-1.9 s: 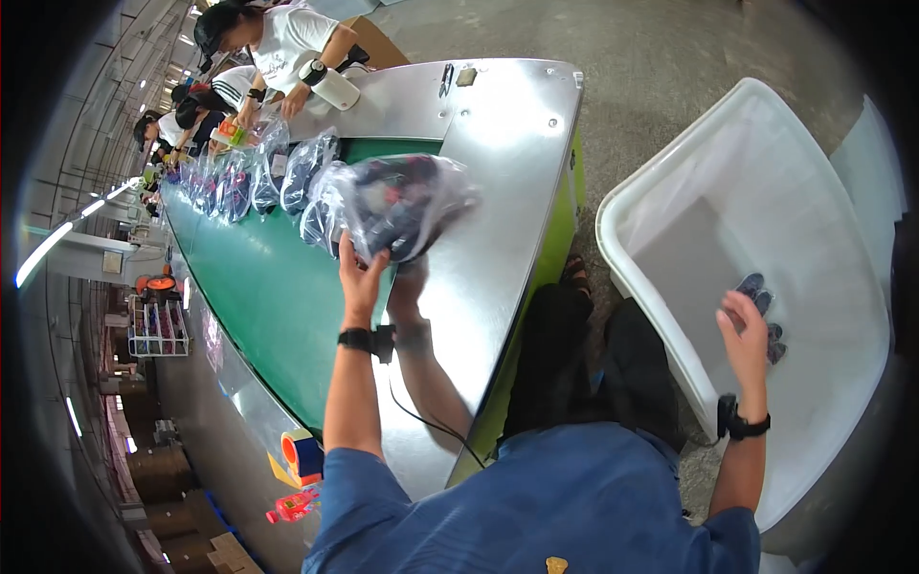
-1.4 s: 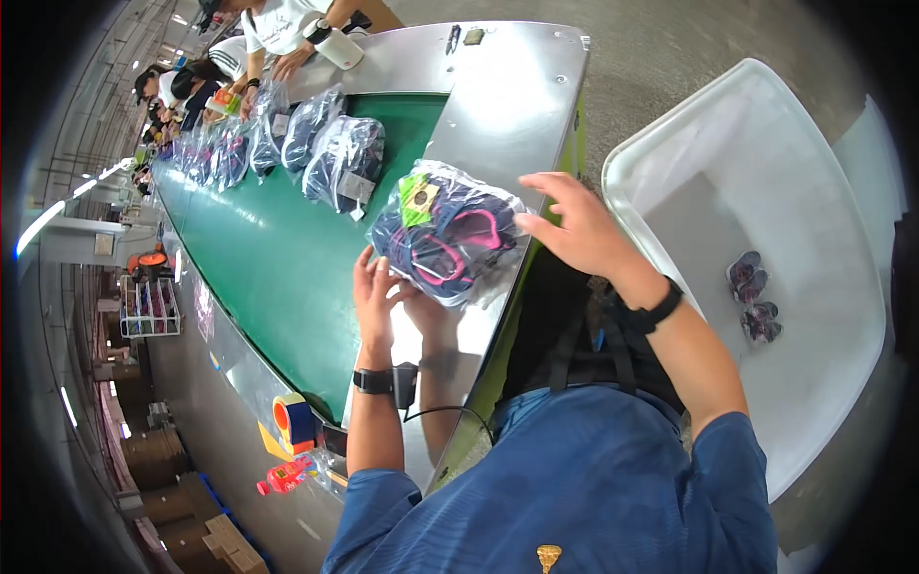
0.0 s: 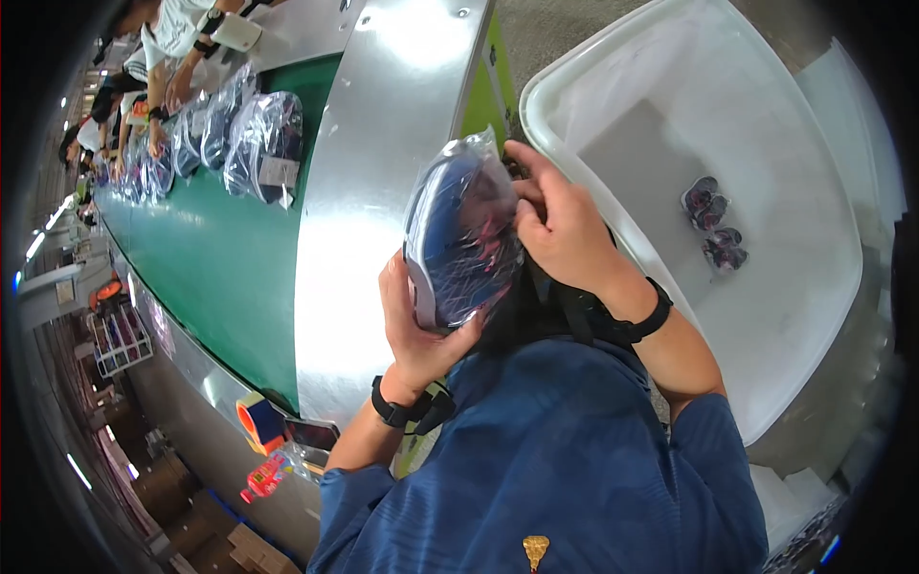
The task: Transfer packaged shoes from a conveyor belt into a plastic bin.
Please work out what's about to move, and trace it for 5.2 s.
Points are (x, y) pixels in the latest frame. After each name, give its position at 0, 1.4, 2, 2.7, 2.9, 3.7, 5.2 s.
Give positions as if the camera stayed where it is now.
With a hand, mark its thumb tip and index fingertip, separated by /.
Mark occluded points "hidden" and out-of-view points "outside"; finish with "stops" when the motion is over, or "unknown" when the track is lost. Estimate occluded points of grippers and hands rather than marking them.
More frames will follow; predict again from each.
bagged navy and pink shoes: (462, 232) (418, 247) (600, 144) (673, 173) stops
bagged navy and pink shoes: (264, 146) (264, 146) (264, 146) (298, 143) (302, 152) (307, 146) (360, 252)
left hand: (471, 313)/(382, 256) (397, 328)/(398, 269) (502, 259)/(482, 188) (270, 138)/(247, 138) (278, 143)/(253, 152) (263, 158)/(270, 160) (327, 288)/(311, 265)
right hand: (526, 206)/(516, 150) (530, 305)/(566, 191) (716, 160)/(693, 142) (734, 225)/(734, 216) (733, 224)/(734, 215) (528, 176)/(525, 141) (383, 354)/(342, 332)

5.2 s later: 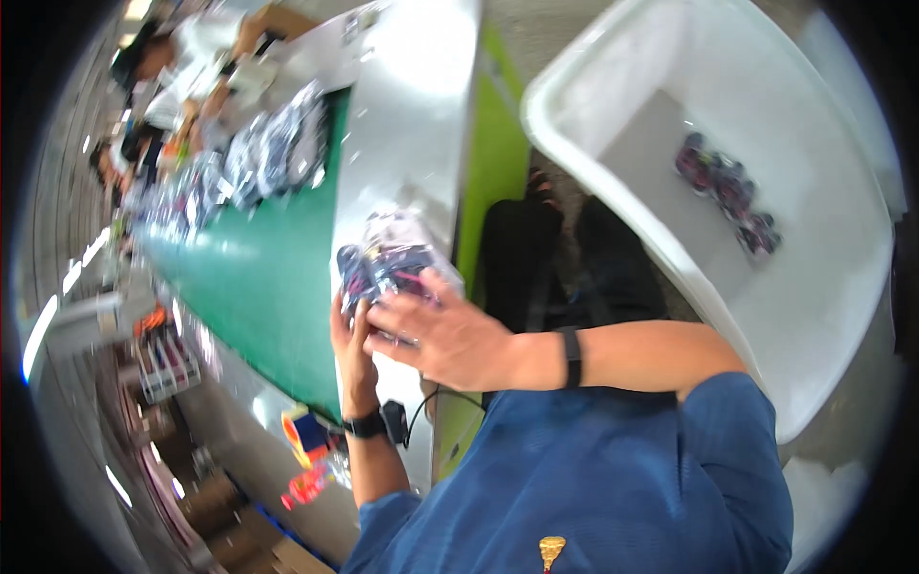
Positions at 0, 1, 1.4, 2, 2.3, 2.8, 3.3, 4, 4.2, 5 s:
bagged navy and pink shoes: (395, 270) (676, 155) (657, 125) stops
bagged navy and pink shoes: (294, 141) (294, 141) (294, 141) (320, 149) (367, 174) (381, 188) (508, 206) (732, 275) (749, 296) (743, 263)
left hand: (362, 303)/(347, 284) (323, 363)/(339, 273) (283, 161)/(268, 146) (309, 170)/(289, 164) (339, 223)/(306, 199) (352, 224)/(334, 207) (454, 249)/(442, 183) (576, 292)/(571, 249) (539, 289)/(533, 250) (297, 190)/(274, 184)
right hand: (415, 359)/(374, 339) (706, 139)/(705, 120) (673, 133)/(676, 101) (651, 161)/(648, 131) (624, 171)/(619, 136) (514, 256)/(501, 218) (553, 257)/(581, 163) (753, 271)/(750, 273) (772, 293)/(769, 296) (752, 238)/(759, 217)

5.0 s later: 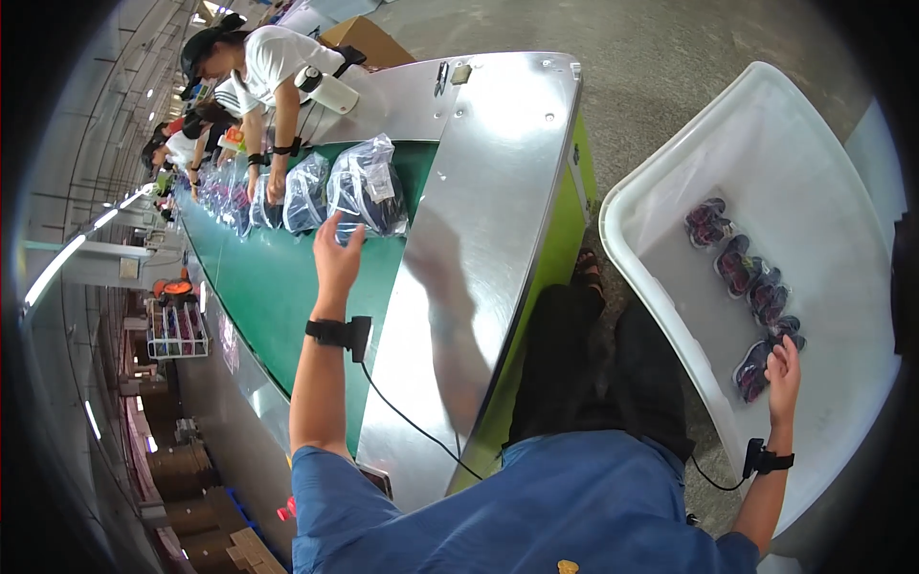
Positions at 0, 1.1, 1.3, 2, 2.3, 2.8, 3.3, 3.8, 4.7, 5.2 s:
bagged navy and pink shoes: (368, 187) (408, 260) (393, 258) (506, 254) (620, 273) (721, 315) (747, 335) (750, 343) stops
bagged navy and pink shoes: (306, 192) (306, 192) (306, 192) (306, 192) (306, 192) (306, 192) (306, 192) (306, 192) (350, 201) (397, 265)
left hand: (361, 228)/(337, 214) (352, 293)/(364, 274) (351, 292)/(374, 281) (455, 292)/(499, 272) (605, 305)/(622, 282) (590, 349)/(592, 315) (518, 352)/(524, 330) (434, 283)/(431, 260) (337, 226)/(332, 223) (342, 310)/(358, 291)
right hand: (775, 358)/(786, 337) (716, 360)/(727, 325) (691, 349)/(702, 306) (610, 401)/(646, 339) (624, 363)/(651, 317) (745, 354)/(770, 327) (755, 347)/(772, 333) (682, 346)/(697, 310) (668, 338)/(687, 311) (670, 332)/(688, 306)

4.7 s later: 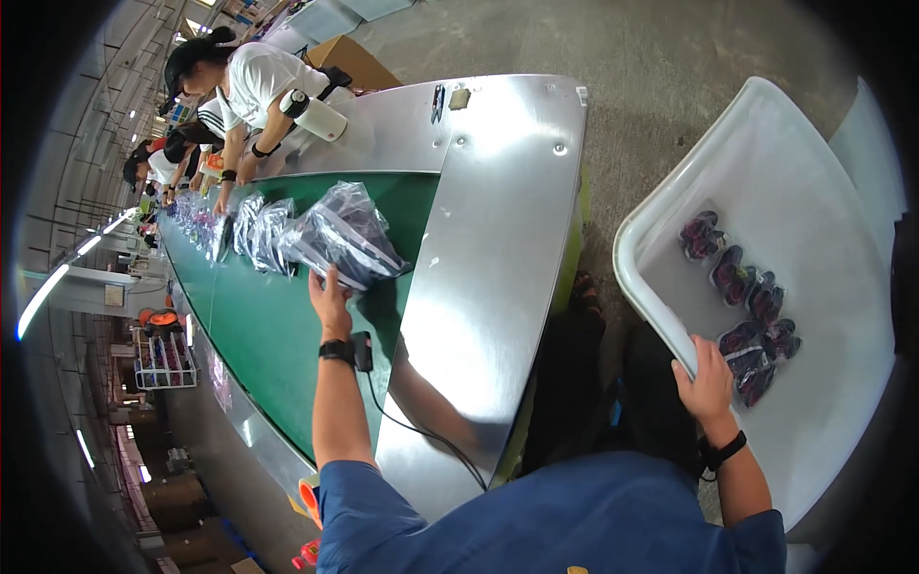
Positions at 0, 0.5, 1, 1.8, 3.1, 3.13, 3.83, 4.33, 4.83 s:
bagged navy and pink shoes: (345, 238) (399, 303) (450, 277) (713, 284) (707, 303) stops
bagged navy and pink shoes: (273, 235) (273, 235) (273, 235) (273, 235) (273, 235) (273, 235) (300, 231) (347, 236) (355, 300)
left hand: (331, 266)/(326, 262) (346, 358)/(360, 337) (423, 328)/(426, 301) (581, 462)/(604, 443) (342, 259)/(322, 252) (337, 257)/(313, 251) (348, 239)/(315, 236) (366, 223)/(388, 231) (334, 321)/(353, 299)
right hand: (681, 365)/(698, 337) (682, 359)/(699, 332) (634, 394)/(658, 341) (742, 339)/(765, 304) (678, 356)/(697, 320) (678, 356)/(696, 320) (676, 360)/(695, 329) (678, 358)/(700, 316) (676, 357)/(699, 314)

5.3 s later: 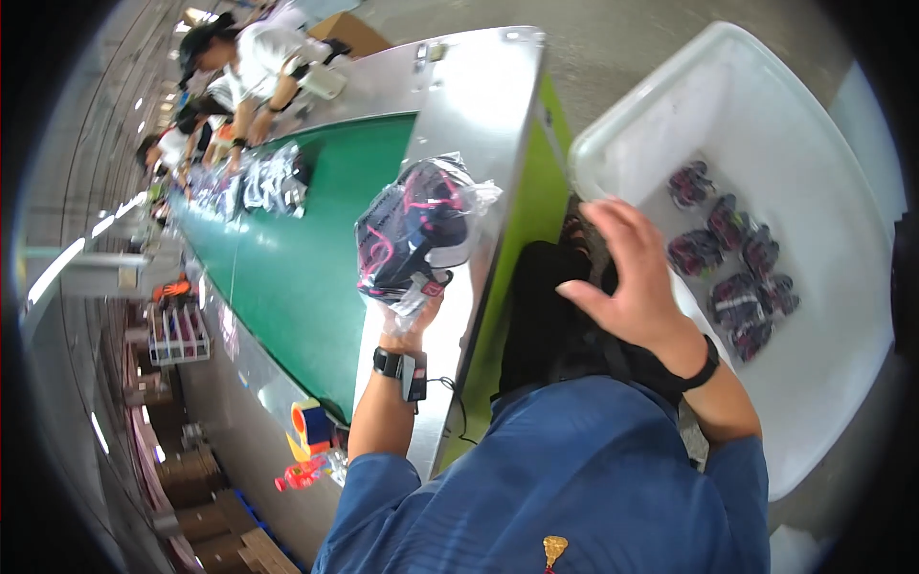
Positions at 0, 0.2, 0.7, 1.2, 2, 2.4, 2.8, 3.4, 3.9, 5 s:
bagged navy and pink shoes: (419, 237) (490, 245) (549, 254) (548, 251) (668, 208) (675, 200) stops
large white plastic bin: (740, 251) (740, 251) (740, 251) (740, 251) (740, 251) (751, 239) (774, 215) (781, 176) (781, 215) (770, 260)
left hand: (379, 254)/(403, 236) (429, 239)/(486, 214) (508, 256)/(562, 238) (501, 271)/(553, 259) (425, 256)/(447, 246) (419, 258)/(436, 239) (422, 261)/(440, 244) (444, 264)/(449, 243) (431, 258)/(438, 237) (433, 242)/(446, 232)
right hand: (571, 285)/(593, 208) (527, 338)/(530, 231) (522, 366)/(520, 325) (532, 361)/(521, 328) (669, 225)/(695, 192) (685, 356)/(703, 315) (763, 315)/(760, 272) unknown

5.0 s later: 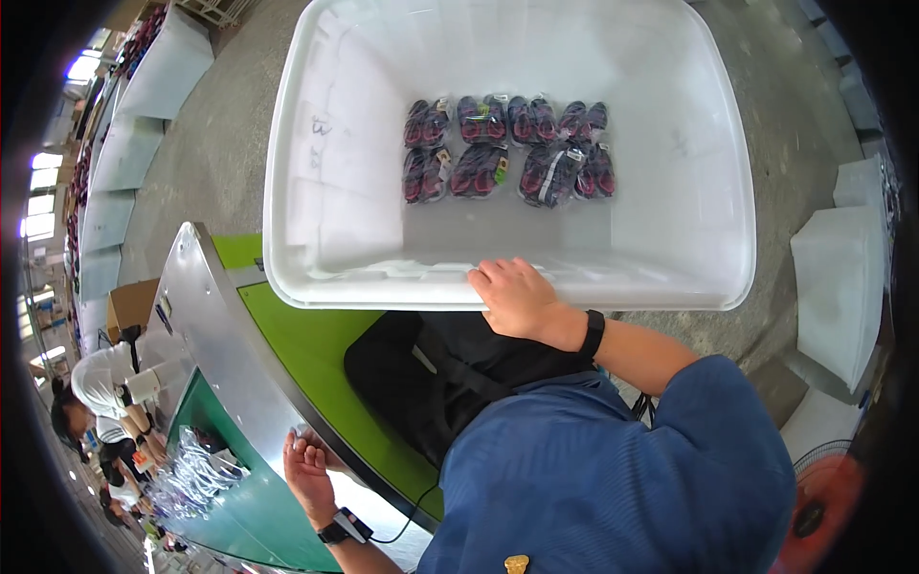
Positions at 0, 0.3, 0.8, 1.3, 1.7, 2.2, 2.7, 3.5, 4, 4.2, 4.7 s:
bagged navy and pink shoes: (211, 462) (211, 462) (213, 452) (218, 437) (265, 468) (273, 463) (305, 411) (371, 315) (579, 189) (598, 223) hidden
large white plastic bin: (510, 155) (461, 166) (478, 155) stops
left hand: (287, 450)/(288, 432) (264, 454)/(267, 437) (209, 463)/(207, 466) (239, 440)/(230, 446) (261, 518)/(257, 482) (291, 504)/(284, 487) (292, 449)/(293, 410) (342, 342)/(375, 308) (348, 398)/(348, 374) (353, 414)/(352, 393) (334, 444)/(327, 421)
right hand: (491, 301)/(481, 285) (479, 295)/(471, 273) (499, 278)/(487, 256) (501, 278)/(488, 255) (490, 283)/(480, 260) (465, 304)/(453, 270) (366, 467)/(290, 459) (426, 358)/(360, 309) (606, 212)/(599, 165) (625, 237)/(616, 214) (470, 274)/(450, 251)

